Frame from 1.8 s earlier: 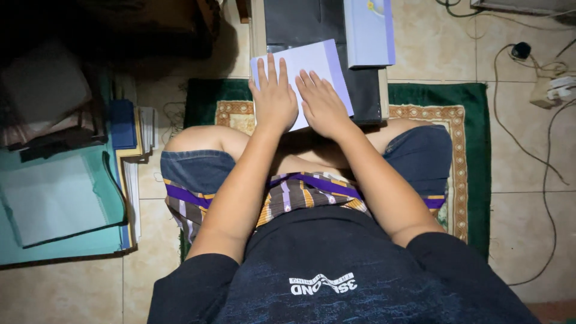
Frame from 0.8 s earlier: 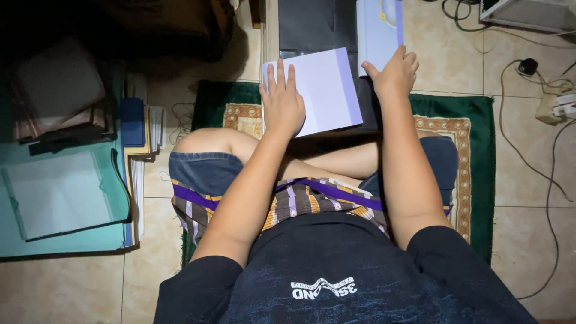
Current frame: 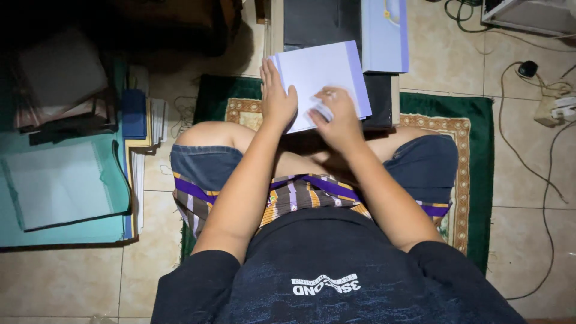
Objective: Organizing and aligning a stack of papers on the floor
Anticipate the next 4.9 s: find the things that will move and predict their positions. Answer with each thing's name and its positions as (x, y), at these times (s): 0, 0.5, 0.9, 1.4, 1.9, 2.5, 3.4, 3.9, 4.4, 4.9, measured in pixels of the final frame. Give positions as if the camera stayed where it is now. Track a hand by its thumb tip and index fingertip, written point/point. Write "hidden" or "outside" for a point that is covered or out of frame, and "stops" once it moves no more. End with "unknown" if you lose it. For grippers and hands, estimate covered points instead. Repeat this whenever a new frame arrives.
left hand: (289, 89)/(268, 60) (289, 86)/(268, 60) (292, 82)/(269, 62) (294, 83)/(286, 59) (291, 81)/(282, 59) (289, 82)/(277, 60) (313, 86)/(310, 60) (309, 100)/(303, 73) (304, 92)/(299, 67) (303, 92)/(298, 68)
right hand: (309, 112)/(314, 96) (328, 106)/(348, 84) (326, 106)/(346, 86) (324, 119)/(309, 93) (320, 98)/(305, 73) (326, 86)/(322, 63) (327, 86)/(323, 63) (330, 84)/(325, 65) (369, 53)/(403, 43) (389, 44)/(408, 15)

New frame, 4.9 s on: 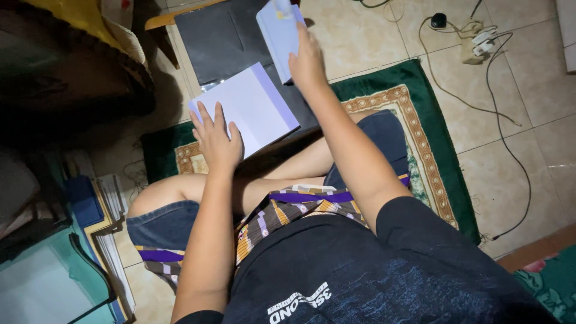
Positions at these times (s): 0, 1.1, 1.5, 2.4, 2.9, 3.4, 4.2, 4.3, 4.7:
lavender folded cover sheet with purple edges: (283, 36) (245, 113) stops
left hand: (231, 125)/(218, 105) (223, 127)/(202, 105) (224, 123)/(200, 104) (230, 123)/(201, 106) (234, 124)/(201, 108) (229, 124)/(203, 110) (230, 109)/(216, 87) stops
right hand: (294, 53)/(298, 22) (278, 146)/(276, 104) (273, 146)/(278, 100) (247, 130)/(235, 109) (248, 118)/(225, 101) (252, 113)/(241, 93) (235, 109)/(222, 88) (238, 113)/(225, 93) (242, 114)/(228, 95)

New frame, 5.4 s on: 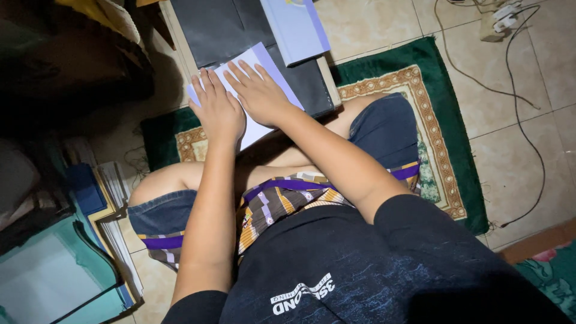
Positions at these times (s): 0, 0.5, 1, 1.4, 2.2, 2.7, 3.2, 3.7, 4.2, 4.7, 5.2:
right hand: (239, 96)/(225, 75) (243, 101)/(228, 81) (256, 114)/(236, 97) (247, 103)/(231, 83) (250, 112)/(236, 92) (248, 106)/(231, 88) (237, 94)/(221, 71) (241, 98)/(228, 77) (249, 109)/(235, 88) (243, 100)/(229, 79) (240, 99)/(224, 81)

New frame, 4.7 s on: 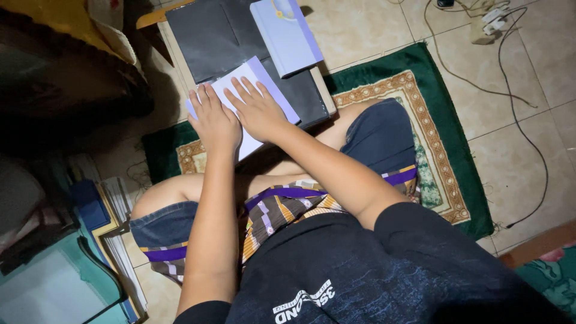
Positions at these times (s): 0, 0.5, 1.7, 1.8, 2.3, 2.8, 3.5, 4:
right hand: (238, 111)/(224, 91) (235, 110)/(219, 94) (237, 108)/(221, 86) (235, 105)/(219, 84) (240, 110)/(225, 92) (246, 120)/(231, 100) (243, 114)/(226, 97) (250, 123)/(233, 104)

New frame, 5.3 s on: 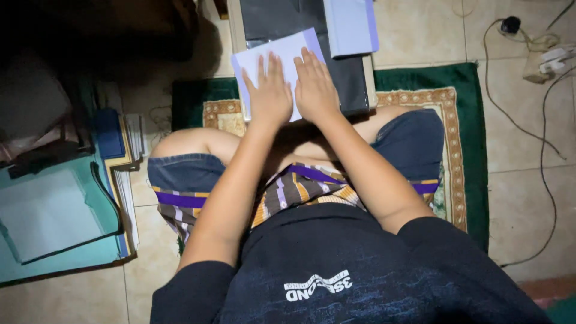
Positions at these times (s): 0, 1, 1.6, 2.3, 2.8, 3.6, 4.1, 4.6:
lavender folded cover sheet with purple edges: (351, 25) (351, 25) (351, 25) (351, 25) (351, 25) (345, 11) (314, 61) (287, 76)
left hand: (288, 85)/(277, 57) (285, 67)/(276, 40) (286, 68)/(274, 43) (286, 70)/(277, 44) (265, 91)/(256, 65) (262, 89)/(244, 65) (250, 81)/(237, 66) (260, 94)/(237, 66)
right hand: (300, 82)/(296, 57) (298, 81)/(295, 57) (297, 81)/(295, 58) (297, 81)/(296, 59) (296, 82)/(296, 59) (338, 36)/(370, 17) (288, 99)/(283, 92) (309, 97)/(329, 69)

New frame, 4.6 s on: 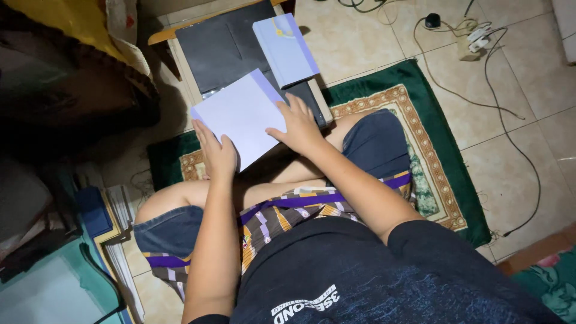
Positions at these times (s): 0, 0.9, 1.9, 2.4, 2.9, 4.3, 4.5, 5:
left hand: (225, 139)/(197, 121) (227, 135)/(196, 120) (227, 131)/(210, 115) (229, 131)/(207, 116) (229, 131)/(205, 116) (227, 133)/(201, 118) stops
right hand: (267, 131)/(277, 103) (270, 151)/(273, 109) (248, 132)/(230, 116) (240, 116)/(224, 98) (244, 120)/(222, 104) stops

